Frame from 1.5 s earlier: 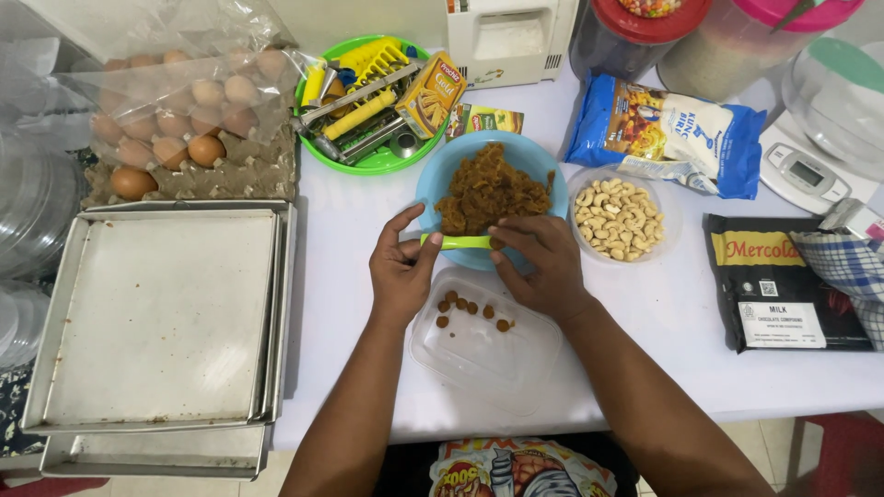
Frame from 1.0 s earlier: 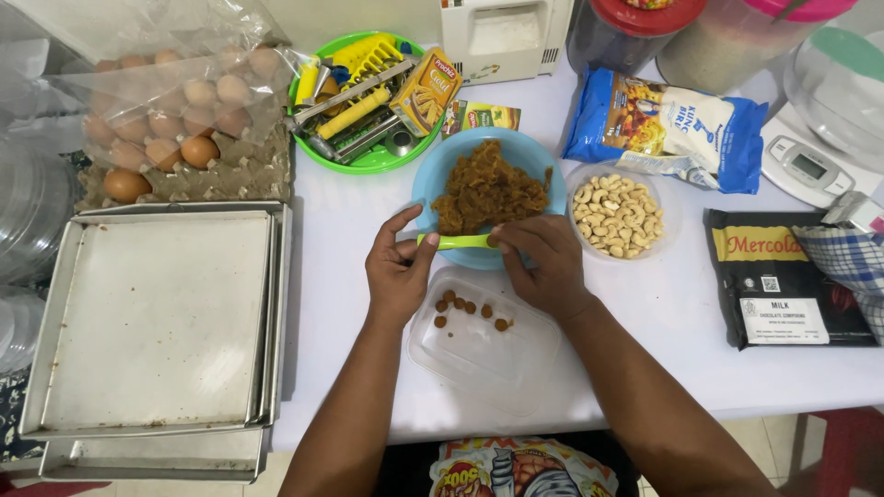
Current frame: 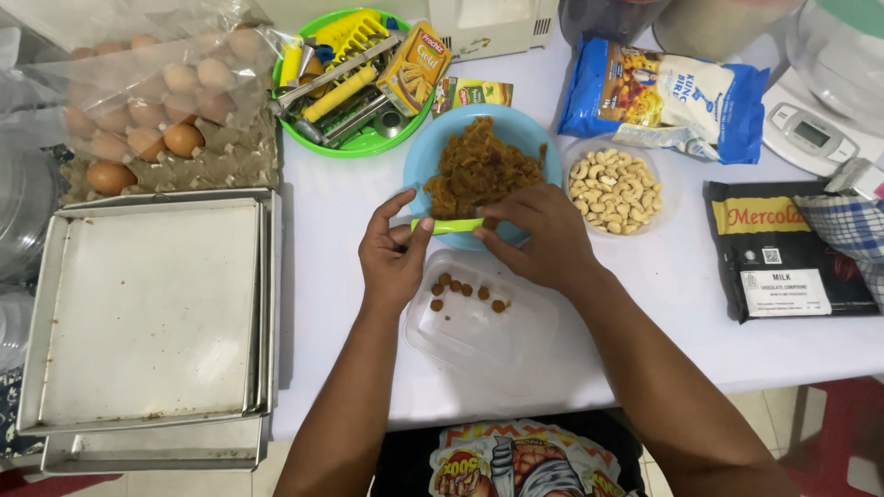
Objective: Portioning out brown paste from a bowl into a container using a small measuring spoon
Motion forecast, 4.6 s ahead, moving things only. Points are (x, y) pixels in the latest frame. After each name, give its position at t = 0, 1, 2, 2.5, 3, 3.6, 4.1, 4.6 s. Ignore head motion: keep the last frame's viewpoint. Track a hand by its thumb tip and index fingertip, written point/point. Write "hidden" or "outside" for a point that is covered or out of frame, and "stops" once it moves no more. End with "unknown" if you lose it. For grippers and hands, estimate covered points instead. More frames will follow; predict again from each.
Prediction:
lime green measuring spoon: (453, 225) (452, 224) (454, 222) (445, 219) (440, 218) (437, 210) (457, 224) (469, 227)
clear rectangular plastic container: (481, 318) (481, 318) (484, 324) (487, 299) stops
small brown paste ball: (490, 224) hidden (481, 302) stops
left hand: (424, 223)/(409, 193) (424, 218)/(409, 190) (421, 218)/(404, 190) (416, 216)/(398, 188) (406, 216)/(386, 186) (426, 222)/(406, 190) (423, 241)/(437, 234) (441, 240)/(454, 241)
right hand: (479, 223)/(480, 211) (524, 352)/(522, 361) (543, 306)/(556, 279) (482, 493)/(426, 433) outside (563, 211)/(575, 181) (569, 228)/(580, 209) (570, 236)/(576, 222)

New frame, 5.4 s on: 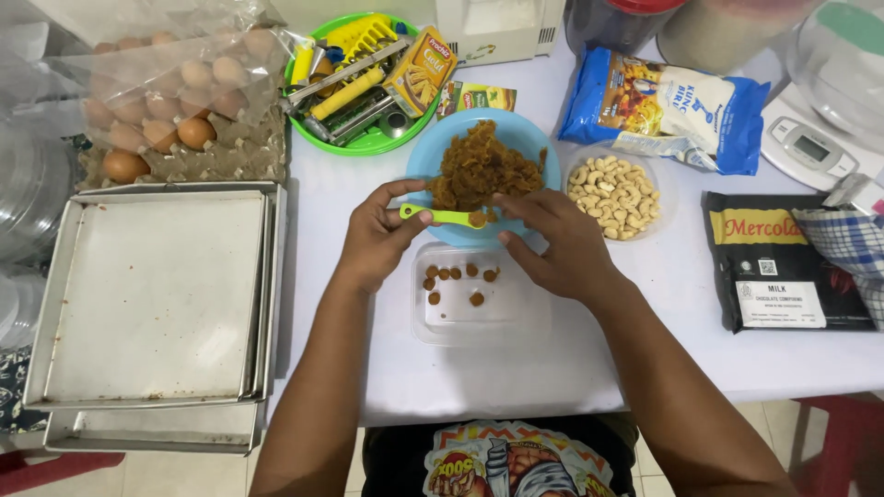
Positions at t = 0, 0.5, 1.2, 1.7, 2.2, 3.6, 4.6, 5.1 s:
right hand: (508, 224)/(496, 193) (500, 200)/(492, 194) (490, 211)/(473, 189) (484, 218)/(476, 193) (481, 221)/(473, 200) (480, 224)/(476, 198) (482, 222)/(477, 196) (483, 227)/(473, 213)

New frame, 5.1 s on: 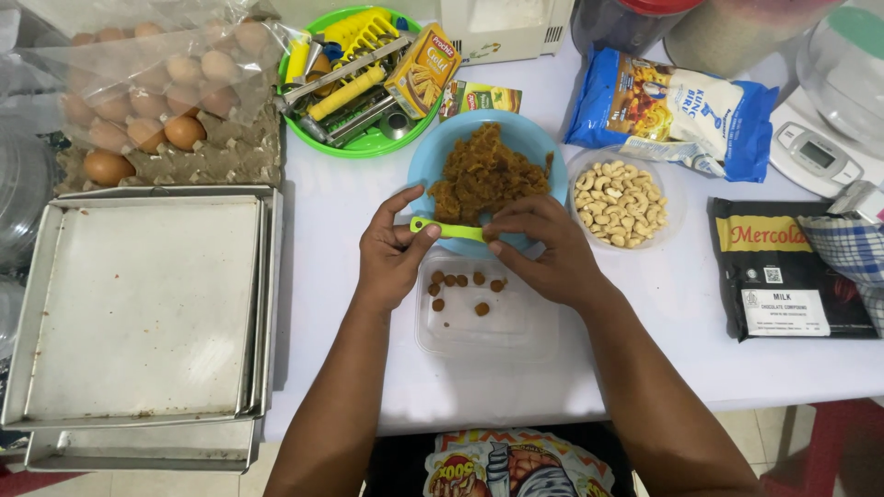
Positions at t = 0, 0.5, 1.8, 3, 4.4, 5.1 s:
right hand: (492, 238)/(482, 223) (491, 242)/(488, 221) (493, 236)/(481, 219) (483, 239)/(486, 234) (514, 227)/(494, 225) (505, 231)/(489, 223)

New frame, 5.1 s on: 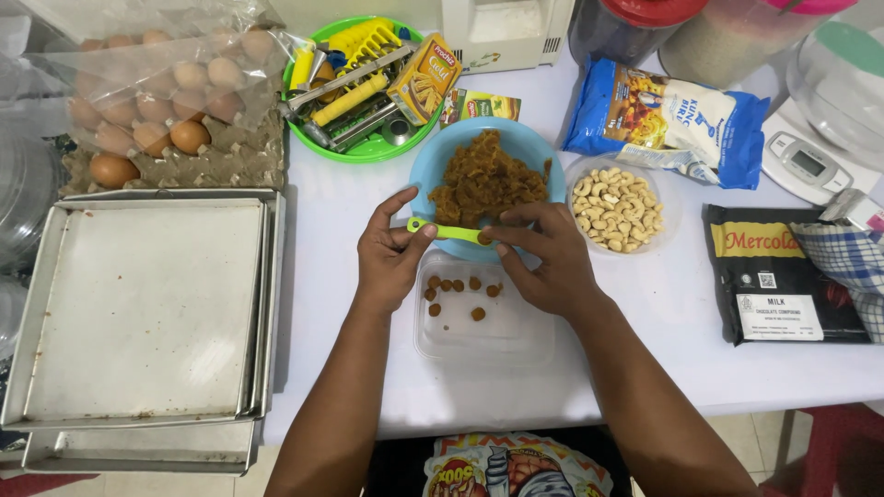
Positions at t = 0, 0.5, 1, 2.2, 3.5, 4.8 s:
small brown paste ball: (485, 237) (483, 232) (486, 234) (487, 236) (487, 235) (502, 232)

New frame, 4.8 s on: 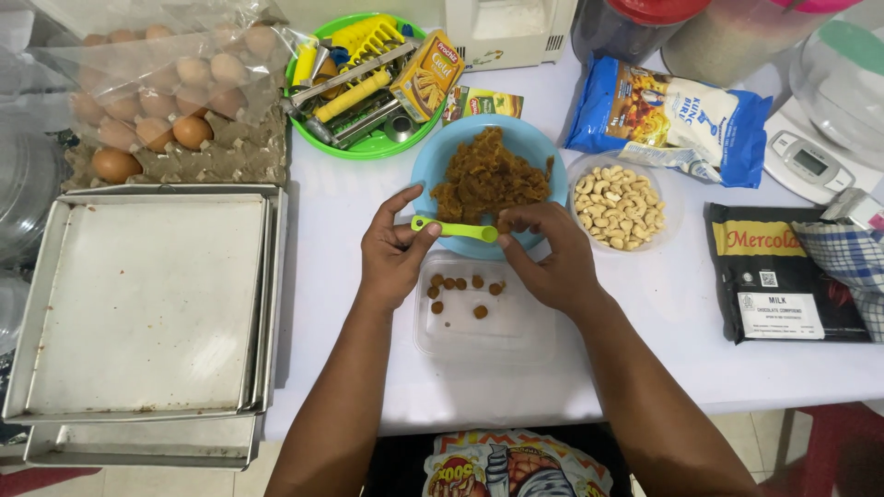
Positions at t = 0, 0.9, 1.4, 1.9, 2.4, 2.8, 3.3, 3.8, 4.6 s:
lime green measuring spoon: (454, 229) (453, 227) (454, 226) (434, 208) (461, 229) (471, 221) (478, 234) (456, 219) (447, 212)
small brown paste ball: (504, 229) (524, 281) (512, 293) stops
left hand: (431, 228)/(415, 191) (427, 224)/(412, 189) (425, 225)/(408, 190) (410, 214)/(389, 186) (444, 247)/(451, 232) (443, 248)/(465, 235) (451, 258)/(468, 247) (432, 219)/(432, 185) (428, 211)/(422, 173)
right hand: (501, 233)/(503, 215) (520, 292)/(522, 277) (543, 274)/(531, 263) (553, 227)/(547, 205) (600, 239)/(602, 235) (618, 240)/(620, 242) (615, 242)/(614, 243) (582, 243)/(576, 234) (485, 221)/(482, 213)

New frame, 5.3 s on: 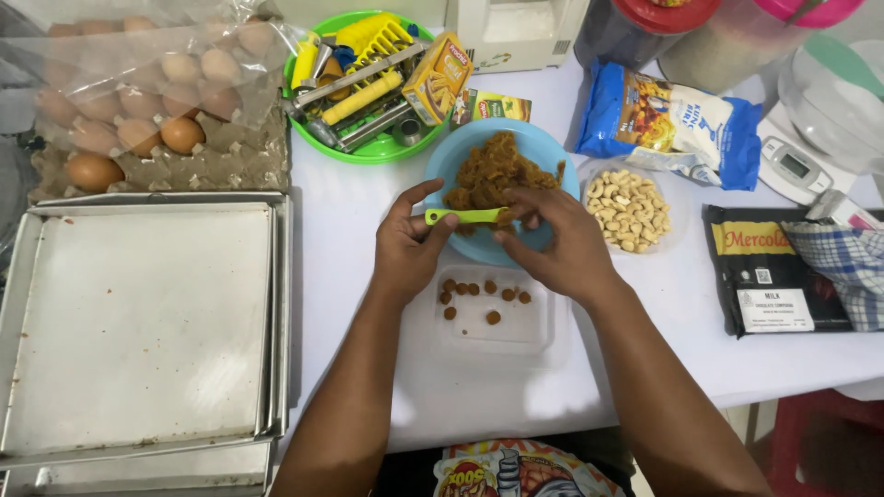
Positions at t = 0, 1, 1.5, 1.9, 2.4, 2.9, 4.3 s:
lime green measuring spoon: (467, 215) (466, 219) (464, 215) (464, 215) (467, 215) (465, 216) (468, 235)
small brown paste lump: (504, 215) (504, 221) (505, 211) (507, 206) (507, 212) (506, 213) (507, 253)
right hand: (500, 235)/(506, 196) (512, 230)/(513, 205) (526, 220)/(521, 203) (504, 212)/(516, 194) (520, 221)/(512, 205) (520, 231)/(509, 198) (505, 259)/(501, 251)

